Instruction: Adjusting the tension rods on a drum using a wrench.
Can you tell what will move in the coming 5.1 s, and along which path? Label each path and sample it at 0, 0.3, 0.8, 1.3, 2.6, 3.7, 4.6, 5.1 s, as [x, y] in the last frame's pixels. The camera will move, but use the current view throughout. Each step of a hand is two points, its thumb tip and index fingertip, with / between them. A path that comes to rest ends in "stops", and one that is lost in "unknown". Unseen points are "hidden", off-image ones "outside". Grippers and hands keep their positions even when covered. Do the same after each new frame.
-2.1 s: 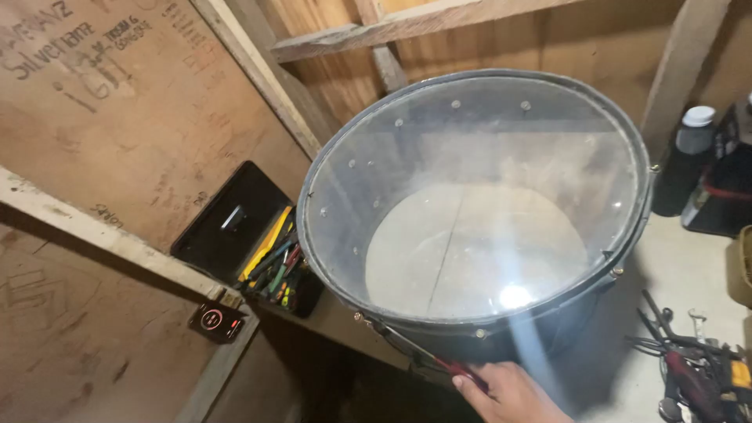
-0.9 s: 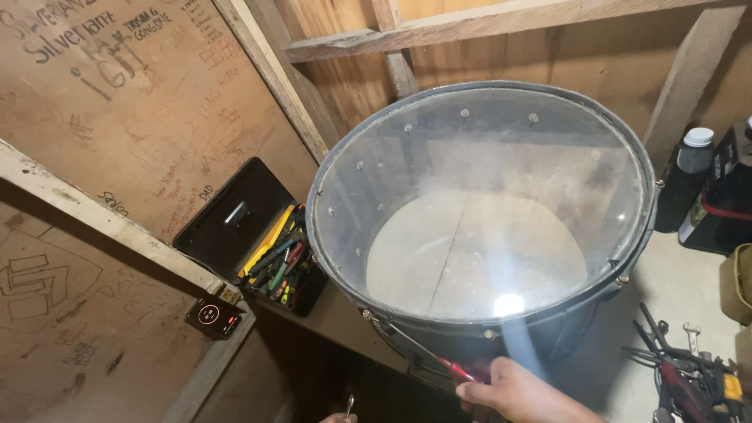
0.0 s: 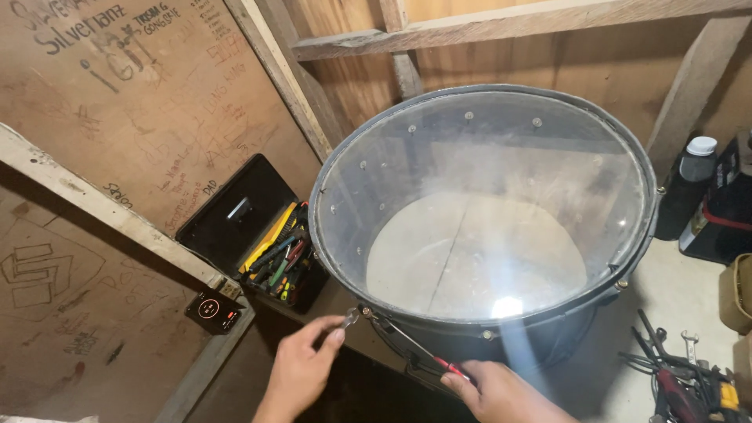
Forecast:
small silver wrench: [348, 321] [354, 316] [355, 318] [355, 316] [366, 322] [359, 315] [362, 313] [366, 319]
left hand: [338, 333]/[344, 322] [343, 325]/[352, 317] [347, 323]/[356, 323] [345, 317]/[355, 321] [359, 324]/[371, 337] [354, 315]/[359, 314] [357, 310]/[347, 317] [363, 322]/[359, 334]

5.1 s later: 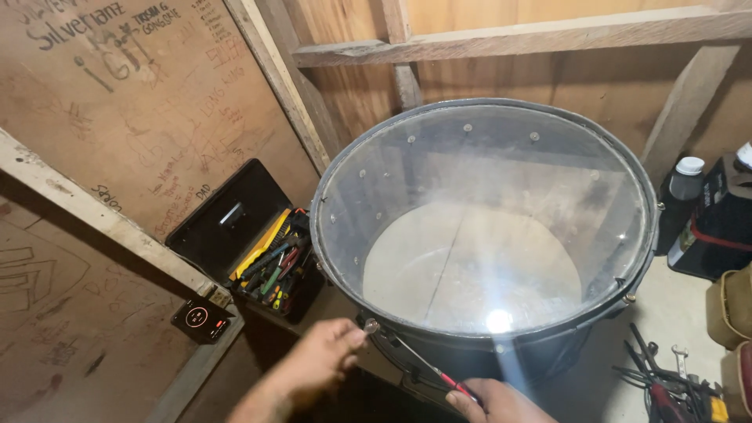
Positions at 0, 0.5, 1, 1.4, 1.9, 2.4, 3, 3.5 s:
small silver wrench: [367, 330] [367, 335] [364, 325] [363, 319] [361, 326] [362, 330] [382, 347] [360, 328]
left hand: [364, 333]/[360, 346] [361, 347]/[369, 344] [356, 323]/[360, 326] [354, 315]/[346, 317] [351, 330]/[343, 338] [349, 341]/[344, 355] [387, 359]/[402, 357] [346, 334]/[353, 325]
right hand: [446, 393]/[470, 415] [445, 390]/[470, 416] [448, 391]/[474, 414] [443, 388]/[474, 410] [444, 390]/[470, 410] [443, 392]/[467, 413] [443, 393]/[452, 413] [443, 393]/[466, 412]

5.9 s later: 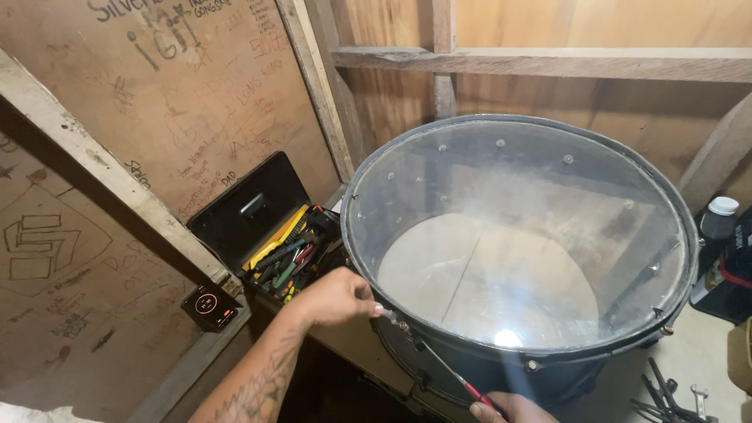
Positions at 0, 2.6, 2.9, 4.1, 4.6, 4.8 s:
red-handled screwdriver: [469, 388] hidden [469, 386] hidden outside outside
left hand: [380, 312]/[367, 313] [379, 320]/[379, 322] [382, 329]/[380, 334] unknown

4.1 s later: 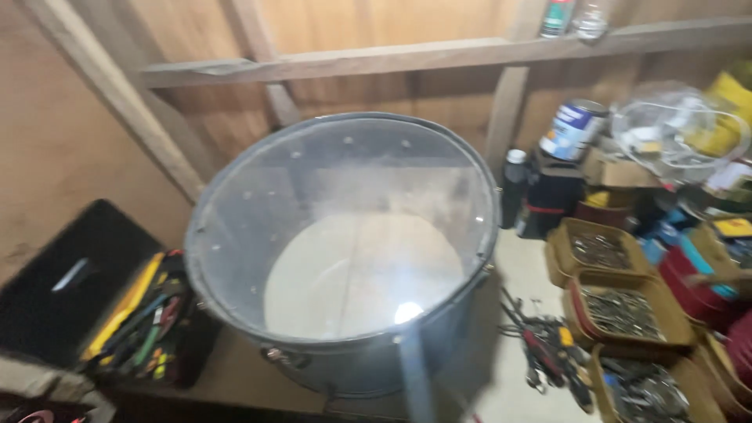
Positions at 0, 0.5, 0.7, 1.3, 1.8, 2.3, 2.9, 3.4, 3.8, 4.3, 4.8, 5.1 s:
black drum with clear head: [344, 247] [344, 247] [344, 247] [257, 256] [312, 249] [331, 241] [348, 246] stops
small silver wrench: hidden hidden hidden [192, 346] [199, 286] [277, 357] [280, 346] [284, 350] [281, 351] [284, 350] [288, 350] [301, 357]
red-handled screwdriver: hidden [561, 333] [570, 335] [465, 367] stops

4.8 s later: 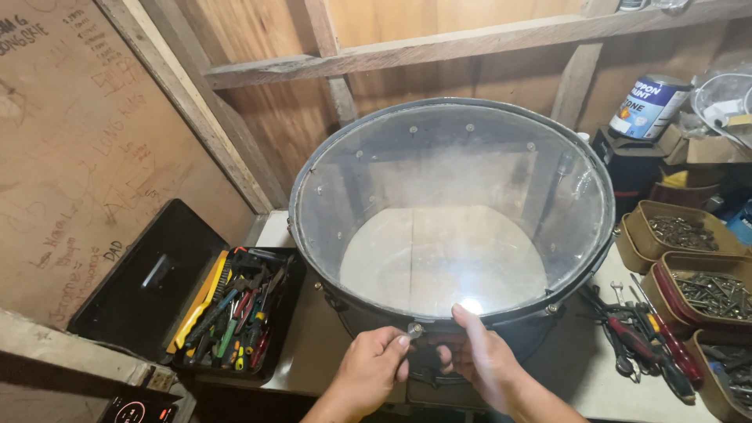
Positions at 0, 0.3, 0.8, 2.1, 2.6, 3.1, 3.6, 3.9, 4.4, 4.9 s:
left hand: [405, 338]/[407, 365] [420, 352]/[437, 346] [414, 350]/[418, 346] [410, 352]/[414, 371] [412, 347]/[427, 361] [409, 345]/[425, 358] [405, 339]/[400, 363] [416, 339]/[430, 357] [413, 344]/[443, 357] [414, 330]/[424, 363]
right hand: [453, 308]/[434, 338] [455, 309]/[439, 343] [459, 307]/[444, 343] [459, 305]/[428, 340] [452, 308]/[441, 342] [454, 303]/[438, 350] [456, 303]/[425, 341] [453, 305]/[455, 354] [457, 303]/[454, 351] [458, 303]/[430, 340]

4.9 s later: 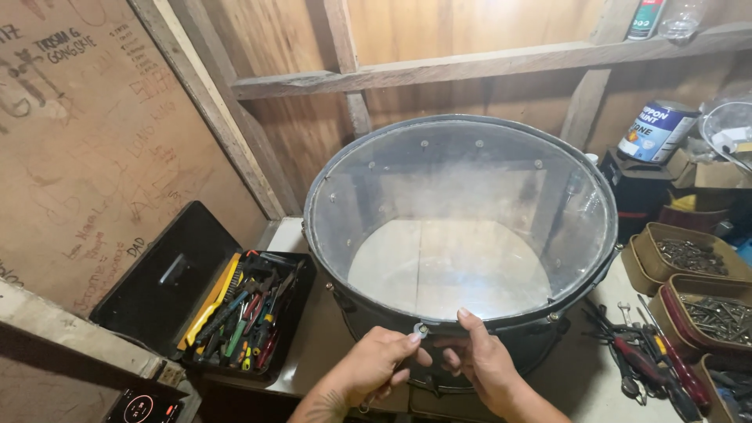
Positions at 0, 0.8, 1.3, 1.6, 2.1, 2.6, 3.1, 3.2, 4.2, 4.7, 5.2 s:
black drum with clear head: [459, 241] [459, 241] [459, 241] [459, 241] [459, 241] [459, 241] [456, 241] [451, 242] [446, 237] stops
small silver wrench: [417, 334] [433, 340] [419, 332] [420, 332] [433, 342] [396, 347] [362, 316] [356, 313] [395, 365] [401, 332] [398, 343]
left hand: [419, 332]/[428, 365] [442, 340]/[468, 355] [415, 331]/[428, 361] [419, 332]/[418, 360] [465, 334]/[475, 355] [428, 351]/[434, 369] [390, 311]/[382, 332] [387, 309]/[375, 331] [393, 371]/[395, 379] [394, 337]/[386, 357] [397, 347]/[409, 363]
right hand: [463, 309]/[434, 345] [462, 310]/[453, 349] [463, 308]/[434, 343] [464, 307]/[435, 344] [467, 310]/[485, 375] [487, 327]/[447, 345] [567, 282]/[562, 295] [564, 285]/[561, 297] [453, 309]/[436, 344] [437, 308]/[414, 342] [444, 306]/[415, 342]

